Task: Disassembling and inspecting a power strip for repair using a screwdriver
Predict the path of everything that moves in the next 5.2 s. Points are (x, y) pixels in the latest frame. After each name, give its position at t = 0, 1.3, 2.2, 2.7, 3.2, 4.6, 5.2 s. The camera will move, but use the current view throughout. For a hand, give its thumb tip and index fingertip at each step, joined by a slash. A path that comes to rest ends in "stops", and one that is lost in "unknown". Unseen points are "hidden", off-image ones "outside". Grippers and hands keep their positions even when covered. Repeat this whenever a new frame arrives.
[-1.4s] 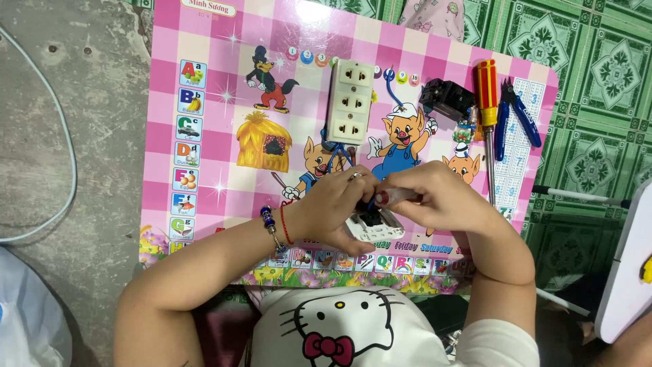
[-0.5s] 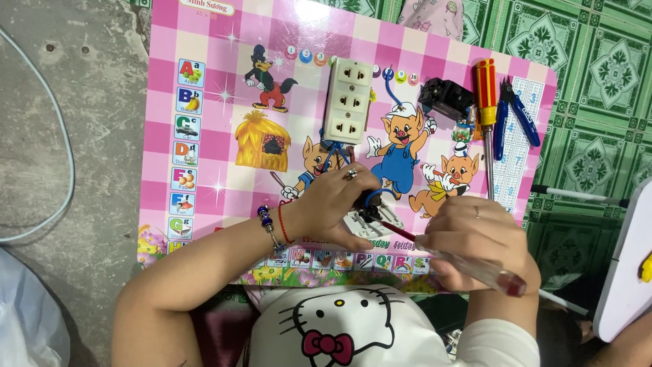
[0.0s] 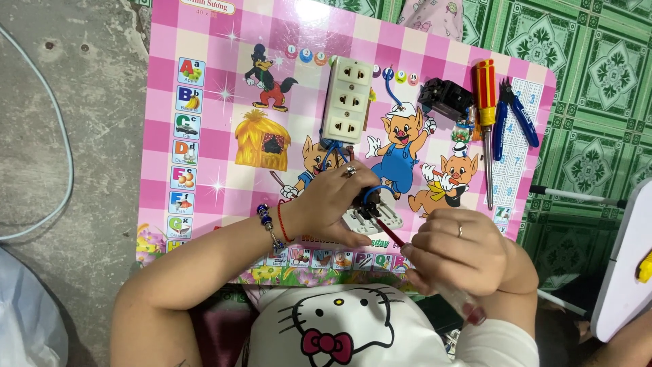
clear tester screwdriver with red cap: (433, 275) (437, 265) (437, 259) (449, 265) (439, 263) (446, 262) (453, 268)
left hand: (372, 247)/(380, 184) (373, 243)/(385, 187) (372, 241)/(382, 185) (375, 245)/(382, 189) (372, 242)/(381, 186) (376, 254)/(387, 196) (378, 256)/(389, 197)
right hand: (409, 268)/(405, 259) (408, 248)/(404, 240) (392, 226)/(401, 236) (400, 233)/(409, 244) (394, 225)/(400, 237) (402, 249)/(402, 247) (402, 248)/(419, 257)

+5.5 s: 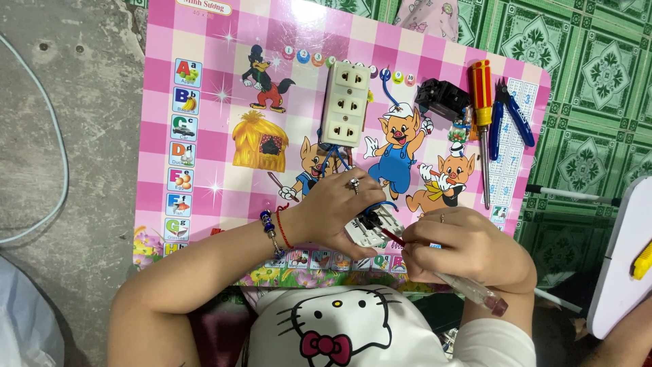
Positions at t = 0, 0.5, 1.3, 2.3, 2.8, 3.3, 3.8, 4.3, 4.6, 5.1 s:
clear tester screwdriver with red cap: (450, 276) (436, 265) (415, 224) (419, 218) (436, 176) (420, 184) (416, 188) (414, 189) (420, 189) (420, 167)
white switch and socket plate with blue wires: (374, 222) (370, 209) (370, 223) (365, 221) (366, 180) (358, 192) (363, 196) (359, 184) (362, 191) (361, 194)
cream three-outlet power strip: (346, 105) (346, 105) (346, 105) (346, 105) (369, 72) (359, 71) stops
left hand: (376, 258)/(386, 199) (375, 243)/(382, 184) (374, 256)/(369, 214) (356, 244)/(377, 202) (351, 195)/(352, 160) (383, 220)/(362, 160) (376, 220)/(383, 167) (365, 215)/(383, 164) (367, 217)/(380, 161) (368, 223)/(370, 155)
right hand: (402, 256)/(414, 261) (389, 233)/(402, 247) (380, 202)/(382, 202) (389, 206)/(392, 202) (390, 172)/(387, 183) (373, 188)/(367, 194) (379, 169)/(382, 176) (369, 177)/(369, 181) (370, 177)/(364, 179) (366, 177)/(364, 176)

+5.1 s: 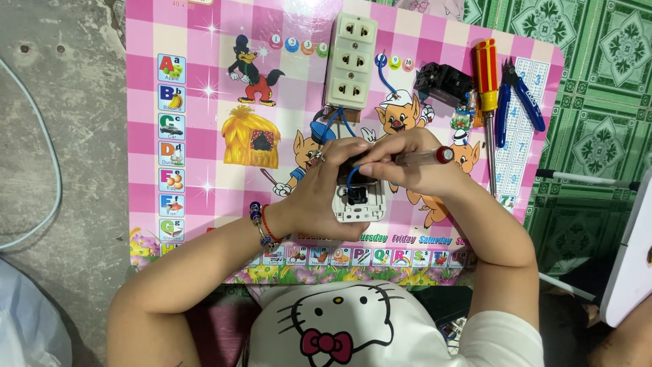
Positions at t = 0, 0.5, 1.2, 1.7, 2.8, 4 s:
clear tester screwdriver with red cap: (420, 158) (419, 158) (419, 167) (411, 184) (418, 156) (395, 170)
white switch and socket plate with blue wires: (358, 189) (358, 190) (359, 189) (359, 178) (358, 174) (358, 150)
cream three-outlet power strip: (351, 61) (351, 61) (351, 61) (351, 61) (351, 61) (340, 54)
left hand: (367, 218)/(365, 148) (369, 219)/(365, 149) (370, 220)/(370, 152) (362, 181)/(356, 182) (353, 176)/(351, 185) (344, 154)/(330, 174)
right hand: (363, 170)/(360, 170) (365, 174)/(363, 174) (371, 172)/(368, 173) (368, 172)/(370, 169) (388, 165)/(396, 182) (376, 154)/(382, 162)

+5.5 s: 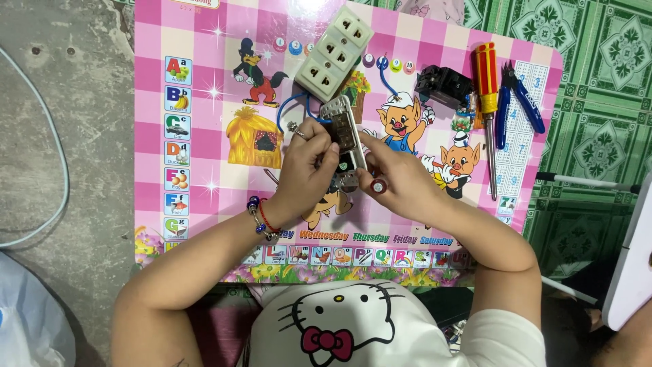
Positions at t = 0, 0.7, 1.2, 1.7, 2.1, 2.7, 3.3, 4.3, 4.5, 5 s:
clear tester screwdriver with red cap: (378, 185) (376, 192) (380, 190) (370, 204) (368, 209) (391, 148) (375, 164) (393, 151) (388, 155) (383, 157)
white switch and socket plate with blue wires: (345, 142) (353, 135) (352, 133) (351, 137) (352, 132) (351, 148) (354, 137) (359, 130) stops
left hand: (334, 143)/(319, 167) (343, 147)/(337, 163) (338, 149)/(340, 160) (343, 155)/(341, 161) (343, 154)/(344, 156) (339, 150)/(334, 164) (346, 158)/(339, 163) (347, 158)/(349, 164) (346, 159)/(348, 165) (347, 164)/(347, 168)
right hand: (363, 173)/(356, 137) (377, 168)/(369, 135) (379, 163)/(369, 128) (381, 164)/(368, 131) (381, 164)/(364, 134) (358, 166)/(348, 123) (364, 168)/(364, 114) (364, 147)/(362, 97) (358, 149)/(357, 98) (361, 159)/(357, 113)

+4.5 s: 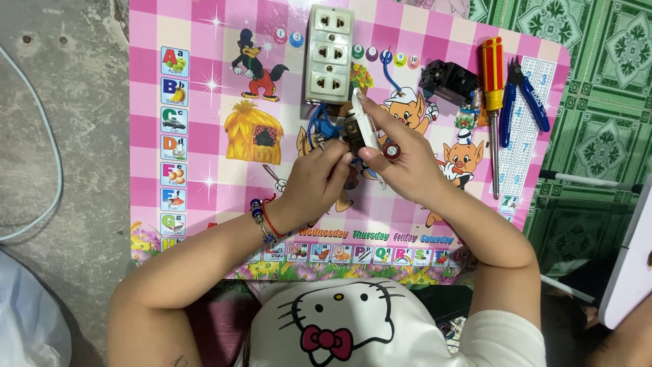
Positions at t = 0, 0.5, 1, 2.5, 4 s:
clear tester screwdriver with red cap: (391, 152) (386, 154) (403, 133) (402, 148) (412, 123)
white switch and socket plate with blue wires: (362, 128) (362, 129) (371, 134) (376, 135) (354, 145)
cream three-outlet power strip: (329, 54) (329, 54) (329, 54) (329, 54) (345, 37)
left hand: (348, 156)/(350, 161) (348, 161)/(348, 165) (350, 161)/(355, 152) (350, 168)/(350, 150) (362, 164)/(344, 116)
right hand: (360, 146)/(360, 93) (363, 156)/(360, 109) (381, 134)/(374, 92) (382, 152)/(388, 93) (384, 141)/(375, 112)

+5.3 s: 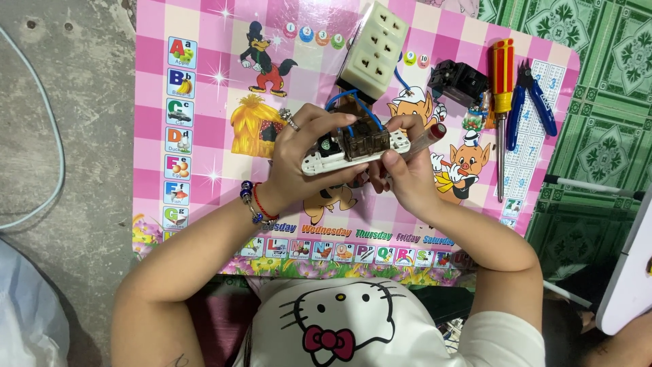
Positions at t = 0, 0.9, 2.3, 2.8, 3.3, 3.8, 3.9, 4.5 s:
clear tester screwdriver with red cap: (420, 144) (425, 144) (416, 138) (391, 139) (380, 146) (383, 173) (375, 191) (385, 201)
white switch and socket plate with blue wires: (356, 145) (357, 142) (358, 152) (358, 129) (366, 127) (359, 134) stops
left hand: (365, 166)/(354, 117) (366, 161)/(358, 115) (357, 166)/(363, 144) (370, 155)/(349, 151) (372, 170)/(354, 160) (358, 147)/(358, 142) (359, 149)/(356, 143) (366, 159)/(354, 159)
right hand: (389, 153)/(387, 131) (387, 152)/(390, 128) (375, 152)/(372, 146) (366, 140)/(366, 135) (369, 149)/(367, 147) (417, 180)/(403, 169) (400, 192)/(384, 184) (543, 113)/(586, 92)

